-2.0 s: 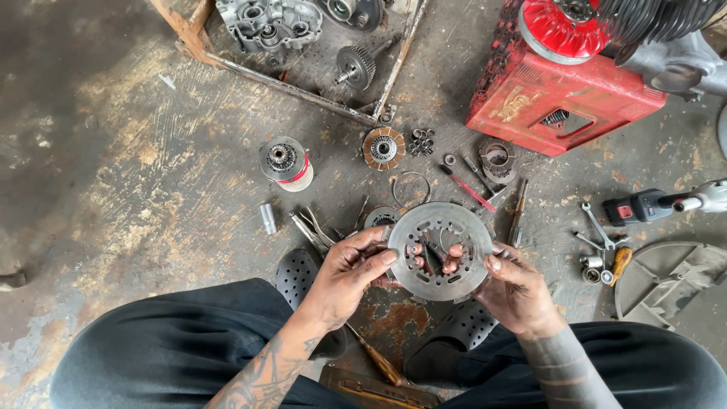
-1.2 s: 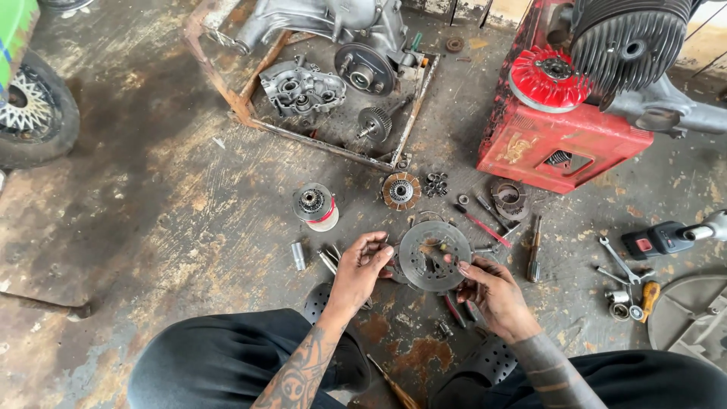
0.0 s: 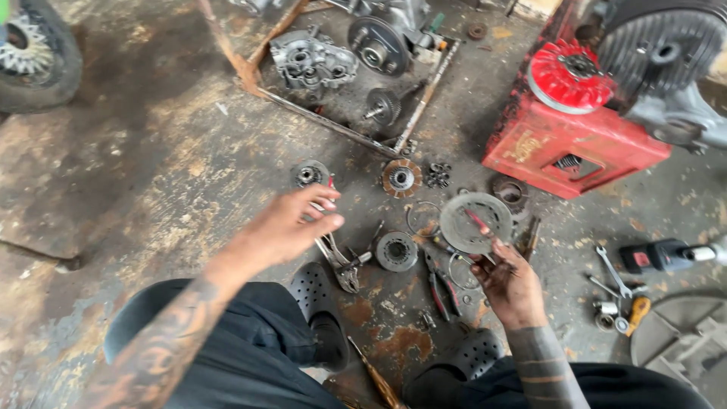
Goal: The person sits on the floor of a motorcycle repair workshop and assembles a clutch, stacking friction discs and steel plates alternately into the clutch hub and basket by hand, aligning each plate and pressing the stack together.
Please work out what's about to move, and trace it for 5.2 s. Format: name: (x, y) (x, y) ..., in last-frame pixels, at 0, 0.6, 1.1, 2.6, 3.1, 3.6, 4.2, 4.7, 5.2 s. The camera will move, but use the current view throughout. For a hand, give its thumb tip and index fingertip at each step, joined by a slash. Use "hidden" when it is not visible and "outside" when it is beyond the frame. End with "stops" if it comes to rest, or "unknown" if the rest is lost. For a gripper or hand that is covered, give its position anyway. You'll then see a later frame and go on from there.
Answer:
slotted steel clutch plate: (476, 223) (478, 267) (422, 272) (408, 221) (377, 229) (377, 234) (375, 225) (371, 220) (373, 226)
dark tabbed friction disc: hidden hidden hidden (405, 222) (374, 230) (373, 235) (373, 226) stops
left hand: (335, 224)/(333, 200) (324, 209)/(330, 202) (399, 256)/(406, 250) (379, 224)/(396, 222) (353, 240)/(380, 225) (350, 247)/(377, 229) (353, 240)/(382, 218) (351, 233)/(375, 210) (357, 240)/(379, 220)
right hand: (497, 245)/(497, 248) (504, 279)/(494, 279) (449, 285)/(440, 289) (417, 220)/(422, 203) (385, 224)/(382, 200) (385, 224)/(380, 205) (366, 259)/(377, 199) (367, 264)/(376, 201) (367, 263)/(370, 206)

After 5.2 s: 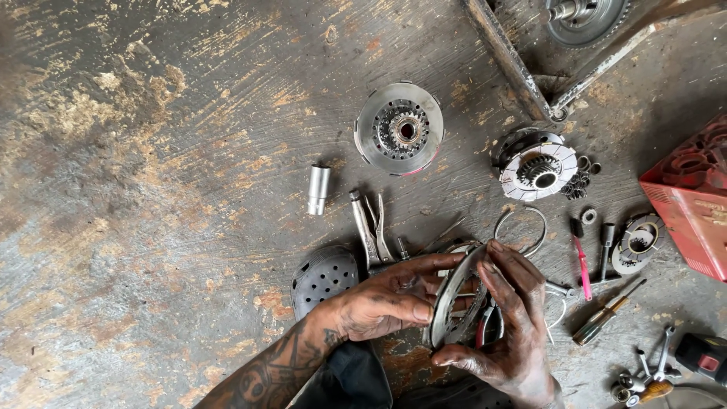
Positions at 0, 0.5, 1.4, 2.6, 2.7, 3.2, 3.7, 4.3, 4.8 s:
slotted steel clutch plate: (462, 298) (457, 299) (453, 285) (443, 290) (445, 290) (439, 289) (441, 281) (440, 252) (424, 252)
dark tabbed friction disc: (458, 295) (452, 297) (449, 283) (439, 288) (440, 288) (435, 288) hidden hidden hidden
left hand: (425, 316)/(462, 262) (422, 309)/(460, 267) (423, 303)/(453, 255) (401, 279)/(439, 267) (402, 281)/(441, 265) (391, 271)/(437, 277) (399, 254)/(432, 266) (397, 261)/(394, 249) (384, 260)/(379, 248)
right hand: (427, 368)/(480, 266) (427, 366)/(473, 266) (424, 335)/(470, 253) (409, 345)/(442, 266) (407, 344)/(448, 264) (493, 303)/(504, 259) (482, 289)/(479, 280) (480, 272)/(479, 263) (463, 271)/(462, 260)

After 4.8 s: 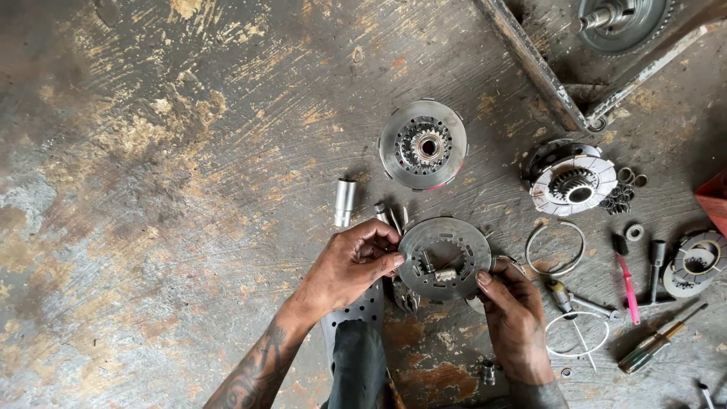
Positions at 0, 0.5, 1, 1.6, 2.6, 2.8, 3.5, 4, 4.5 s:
slotted steel clutch plate: (444, 259) (428, 261) (422, 262) (421, 255) (417, 283) (423, 273) (412, 252) (423, 254) (423, 254)
brown cork friction disc: (574, 185) (574, 185) (574, 185) (574, 185) (574, 185) (574, 185) (574, 185) (574, 185) (589, 205)
left hand: (400, 264)/(396, 252) (380, 266)/(380, 247) (379, 267)/(378, 251) (375, 257)/(375, 243) (367, 258)/(373, 248) (378, 272)/(377, 261) (376, 251)/(374, 246) (385, 246)/(376, 231) (404, 249)/(400, 231)
right hand: (485, 282)/(486, 269) (483, 278)/(457, 252) (469, 276)/(449, 260) (465, 283)/(465, 276) (458, 314)/(453, 308) (458, 301)/(455, 295) (438, 261)/(446, 245) (555, 262)/(571, 249) (619, 213)/(640, 197)

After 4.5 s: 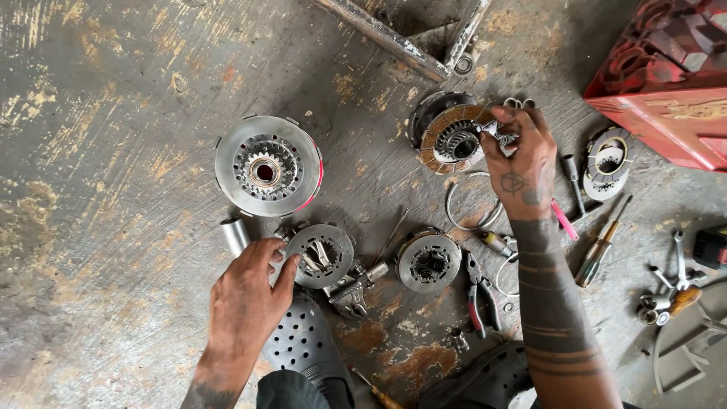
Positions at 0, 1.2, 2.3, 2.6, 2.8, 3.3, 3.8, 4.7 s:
brown cork friction disc: (459, 139) (459, 148) (365, 266) (345, 281) (340, 287) (324, 268) (291, 243) (270, 181)
left hand: (294, 264)/(283, 247) (320, 266)/(313, 247) (273, 328)/(265, 306) (260, 334)/(246, 315) (253, 335)/(235, 315) (259, 317)/(247, 281) (239, 276)/(217, 244) (226, 223)/(207, 196)
right hand: (485, 137)/(495, 114) (496, 152)/(502, 130) (424, 270)/(419, 216) (410, 274)/(404, 267) (407, 280)/(382, 247) (385, 286)/(390, 244) (360, 257)/(358, 226) (335, 211)/(341, 188)

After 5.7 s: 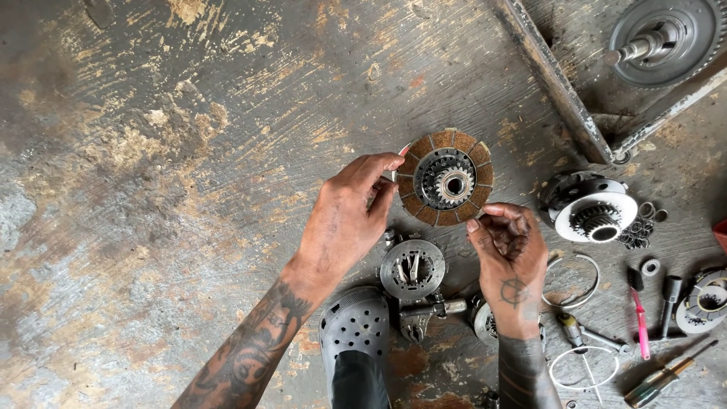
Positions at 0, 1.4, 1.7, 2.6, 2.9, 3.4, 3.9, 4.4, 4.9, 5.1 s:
slotted steel clutch plate: (412, 269) (418, 271) (420, 270) (505, 252) (470, 189) (454, 175) stops
left hand: (390, 186)/(400, 162) (391, 267)/(389, 241) (389, 267)/(391, 239) (393, 217)/(394, 200) (417, 199)/(417, 175) (407, 198)/(407, 168) (409, 207)/(409, 180) (403, 198)/(403, 170) (410, 197)/(412, 167) (411, 202)/(412, 175)
right hand: (473, 221)/(487, 208) (440, 275)/(449, 262) (443, 276)/(453, 268) (542, 272)/(544, 239) (508, 215)/(527, 196) (481, 204)/(506, 170) (487, 206)/(508, 163) (477, 209)/(504, 166) (477, 207)/(510, 174) (482, 209)/(512, 174)

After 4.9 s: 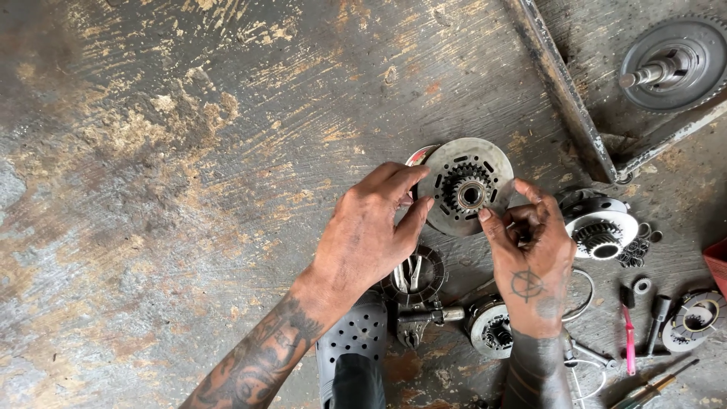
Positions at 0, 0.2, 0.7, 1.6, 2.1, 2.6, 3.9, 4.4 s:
left hand: (423, 202)/(426, 173) (424, 207)/(426, 180) (426, 214)/(426, 186) (415, 208)/(428, 178) (425, 201)/(425, 161) (412, 202)/(418, 163) (407, 209)/(413, 177) (410, 194)/(416, 177)
right hand: (484, 216)/(517, 186) (488, 218)/(520, 186) (489, 217)/(516, 181) (475, 224)/(515, 186) (479, 221)/(515, 179) (483, 231)/(517, 189) (446, 208)/(485, 171) (450, 211)/(481, 173)

